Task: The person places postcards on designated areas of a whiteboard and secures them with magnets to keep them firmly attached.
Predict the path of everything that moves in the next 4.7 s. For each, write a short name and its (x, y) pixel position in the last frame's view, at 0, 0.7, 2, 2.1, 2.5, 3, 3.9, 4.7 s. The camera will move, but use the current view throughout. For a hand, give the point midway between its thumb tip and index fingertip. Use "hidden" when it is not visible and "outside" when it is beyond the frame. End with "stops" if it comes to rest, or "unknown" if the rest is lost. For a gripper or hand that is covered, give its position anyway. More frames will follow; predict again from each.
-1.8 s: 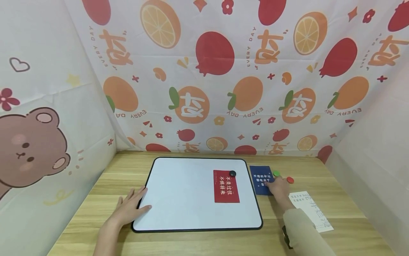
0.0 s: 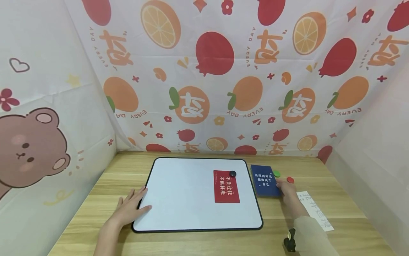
blue postcard: (265, 181) (260, 177) (240, 176) (238, 175) (229, 176) (221, 178) (209, 181) (203, 184)
right hand: (268, 184) (262, 180) (241, 177) (240, 177) (232, 177) (223, 179) (212, 182) (204, 184)

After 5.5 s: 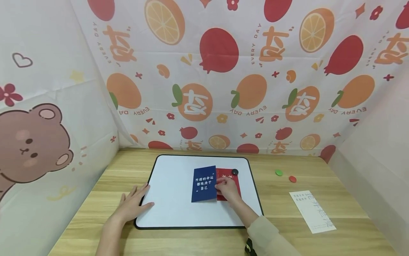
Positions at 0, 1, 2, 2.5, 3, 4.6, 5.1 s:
right hand: (205, 183) (203, 184) (202, 185) (202, 185) (202, 186) (211, 175) (224, 173)

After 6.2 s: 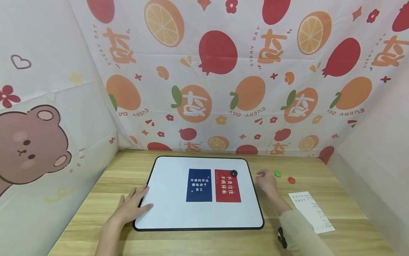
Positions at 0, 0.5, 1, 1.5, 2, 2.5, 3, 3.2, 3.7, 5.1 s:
red round magnet: (291, 180) (291, 180) (292, 179) (292, 178) (292, 177) (291, 179) (291, 179) (291, 180) (291, 180) (277, 179)
right hand: (248, 177) (260, 178) (271, 180) (282, 181) (284, 180) (283, 182) (283, 183) (283, 183) (283, 182) (268, 181)

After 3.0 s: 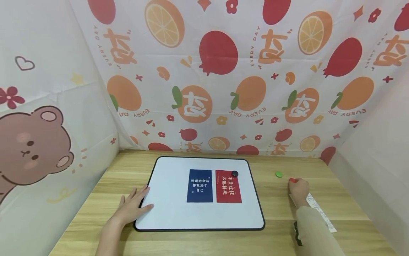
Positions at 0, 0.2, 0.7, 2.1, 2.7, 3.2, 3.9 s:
red round magnet: (292, 180) (292, 180) (292, 181) (278, 180) (273, 178) (267, 176) (260, 176)
right hand: (284, 184) (284, 183) (284, 183) (269, 182) (263, 180) (258, 179) (250, 178)

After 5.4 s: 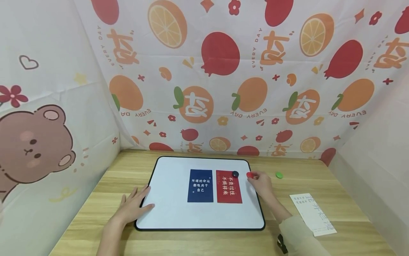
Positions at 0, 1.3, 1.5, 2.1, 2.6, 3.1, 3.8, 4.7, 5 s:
red round magnet: (250, 175) (247, 174) (245, 174) (242, 172) (241, 172) (240, 172) (233, 169) (227, 168) (225, 168)
right hand: (239, 176) (236, 175) (235, 175) (231, 173) (230, 173) (229, 173) (222, 171) (216, 169) (213, 169)

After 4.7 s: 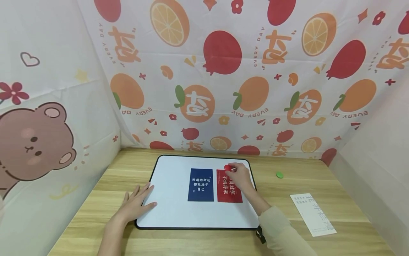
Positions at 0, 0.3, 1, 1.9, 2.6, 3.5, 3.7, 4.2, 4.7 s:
red round magnet: (228, 168) (226, 167) (221, 169) (218, 168) (214, 168) (210, 170) stops
right hand: (217, 168) (214, 168) (210, 170) (207, 170) (202, 169) stops

